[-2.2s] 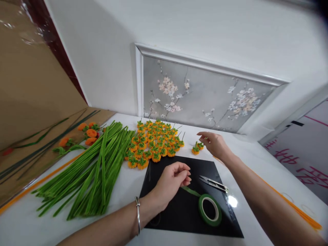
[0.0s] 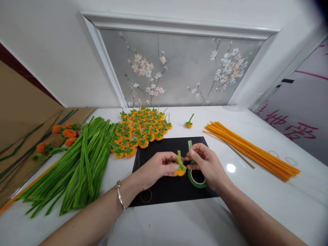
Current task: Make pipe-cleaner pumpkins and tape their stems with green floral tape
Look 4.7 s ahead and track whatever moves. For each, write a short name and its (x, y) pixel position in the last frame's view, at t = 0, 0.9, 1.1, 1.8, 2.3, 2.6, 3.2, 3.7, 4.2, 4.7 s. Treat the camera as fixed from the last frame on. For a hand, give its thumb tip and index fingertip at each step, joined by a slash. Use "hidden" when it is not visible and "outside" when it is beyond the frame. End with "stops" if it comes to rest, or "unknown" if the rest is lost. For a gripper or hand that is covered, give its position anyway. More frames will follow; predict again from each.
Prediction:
orange pipe-cleaner pumpkin with green stem: (180, 169) (178, 158) (175, 158) (180, 162) (180, 161) (180, 162) (180, 164) (179, 161) (180, 158) (182, 157)
left hand: (183, 167)/(184, 166) (179, 160)/(178, 153) (177, 158)/(179, 154) (179, 156)/(182, 159) (179, 158)/(182, 159) (180, 157)/(184, 159) (181, 161)/(182, 160) (178, 158)/(182, 158) (179, 152)/(183, 152) (177, 156)/(184, 157)
right hand: (188, 149)/(191, 153) (188, 151)/(189, 155) (189, 153)/(190, 156) (187, 159)/(185, 162) (188, 160)/(184, 164) (186, 159)/(186, 164) (185, 161)/(183, 165) (184, 161)/(182, 165) (188, 157)/(188, 164) (186, 158)/(185, 160)

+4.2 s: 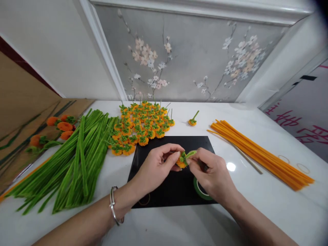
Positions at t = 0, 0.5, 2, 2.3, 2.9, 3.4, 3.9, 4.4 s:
orange pipe-cleaner pumpkin with green stem: (183, 161) (184, 159) (182, 154) (182, 154) (182, 152) (181, 155) (180, 165) (179, 166)
left hand: (181, 155)/(186, 154) (179, 158)/(187, 160) (182, 151)/(186, 154) (181, 147)/(186, 152) (185, 158)/(182, 137) (187, 161)/(185, 154) (184, 155)/(185, 158) (180, 165)/(183, 166)
right hand: (191, 160)/(191, 168) (189, 161)/(187, 163) (186, 154)/(182, 157) (188, 154)/(187, 157) (188, 155)/(187, 156) (189, 156)/(188, 157) (187, 163)/(185, 164) (185, 165)/(187, 169)

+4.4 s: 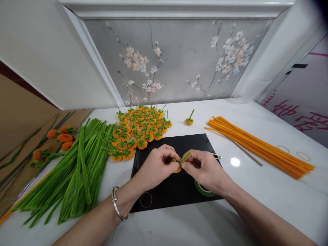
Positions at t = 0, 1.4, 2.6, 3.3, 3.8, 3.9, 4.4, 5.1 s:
left hand: (179, 165)/(181, 166) (179, 165)/(182, 163) (186, 164)/(184, 156) (182, 163)/(183, 158) (178, 153)/(182, 158) (180, 158)/(183, 160) (191, 176)/(183, 166) (185, 166)/(182, 170)
right hand: (183, 165)/(186, 169) (187, 157)/(187, 163) (187, 159)/(183, 164) (184, 159)/(185, 165) (184, 159)/(182, 163) (183, 159)/(181, 163) (183, 158)/(184, 163) (184, 159)/(180, 152)

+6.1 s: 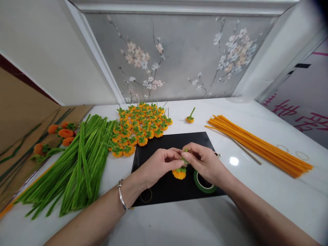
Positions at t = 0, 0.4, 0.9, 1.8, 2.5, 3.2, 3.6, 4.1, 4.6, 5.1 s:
orange pipe-cleaner pumpkin with green stem: (179, 172) (177, 173) (178, 178) (174, 165) (181, 157) (174, 175) (169, 163) (172, 176) (174, 179) (171, 171)
left hand: (189, 163)/(188, 168) (186, 166)/(180, 169) (183, 172)/(187, 177) (179, 149)/(185, 151) (178, 158)/(182, 164) (183, 170)/(182, 175) (179, 166)/(175, 171) (181, 163)/(184, 175) (183, 169)/(187, 177) (183, 173)/(181, 176)
right hand: (183, 154)/(184, 159) (182, 161)/(185, 160) (183, 163)/(183, 171) (188, 157)/(185, 165) (185, 156)/(183, 160) (184, 160)/(183, 164) (185, 161)/(183, 165) (186, 161)/(183, 172) (186, 161)/(184, 173) (185, 162)/(184, 169)

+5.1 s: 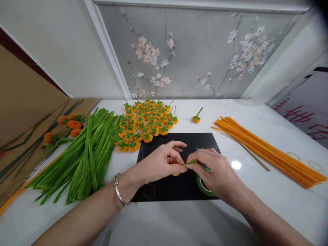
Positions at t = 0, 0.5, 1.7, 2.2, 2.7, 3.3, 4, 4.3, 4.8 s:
orange pipe-cleaner pumpkin with green stem: (176, 169) (174, 159) (175, 162) (177, 177) (174, 163) (173, 179) (177, 172) (175, 180) (174, 176)
left hand: (188, 172)/(186, 174) (184, 161)/(182, 166) (187, 169)/(183, 170) (191, 173)/(192, 175) (190, 169)/(186, 171) (189, 175)/(186, 176) (194, 174)/(185, 174) (192, 174)/(192, 177) (191, 172)/(184, 172)

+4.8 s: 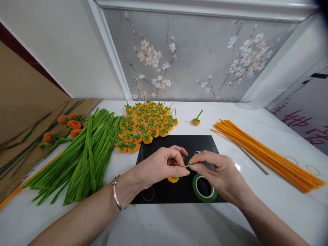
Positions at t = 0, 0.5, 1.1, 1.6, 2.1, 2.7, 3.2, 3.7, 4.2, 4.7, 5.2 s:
orange pipe-cleaner pumpkin with green stem: (174, 178) (175, 182) (174, 178) (174, 170) (172, 166) (174, 168) (173, 172) (170, 171) (169, 173) (165, 168) (165, 168)
metal thread snips: (199, 152) (199, 152) (199, 152) (199, 152) (199, 152) (199, 152) (199, 152) (199, 152) (207, 151) (186, 176) (183, 177)
left hand: (191, 174)/(183, 174) (192, 175)/(196, 182) (190, 175)/(184, 176) (190, 162)/(191, 169) (187, 163)/(184, 162) (188, 159)/(189, 166) (189, 165)/(186, 164) (186, 163)/(185, 155) (184, 157)/(185, 159) (179, 152)/(177, 150) (180, 153)/(179, 153)
right hand: (191, 164)/(189, 167) (193, 165)/(191, 172) (192, 164)/(190, 161) (191, 157)/(188, 155) (188, 156)/(188, 152) (189, 154)/(190, 149) (189, 155)/(190, 147) (201, 147)/(195, 139) (210, 153)/(208, 155) (183, 163)/(177, 173) (179, 164)/(174, 172)

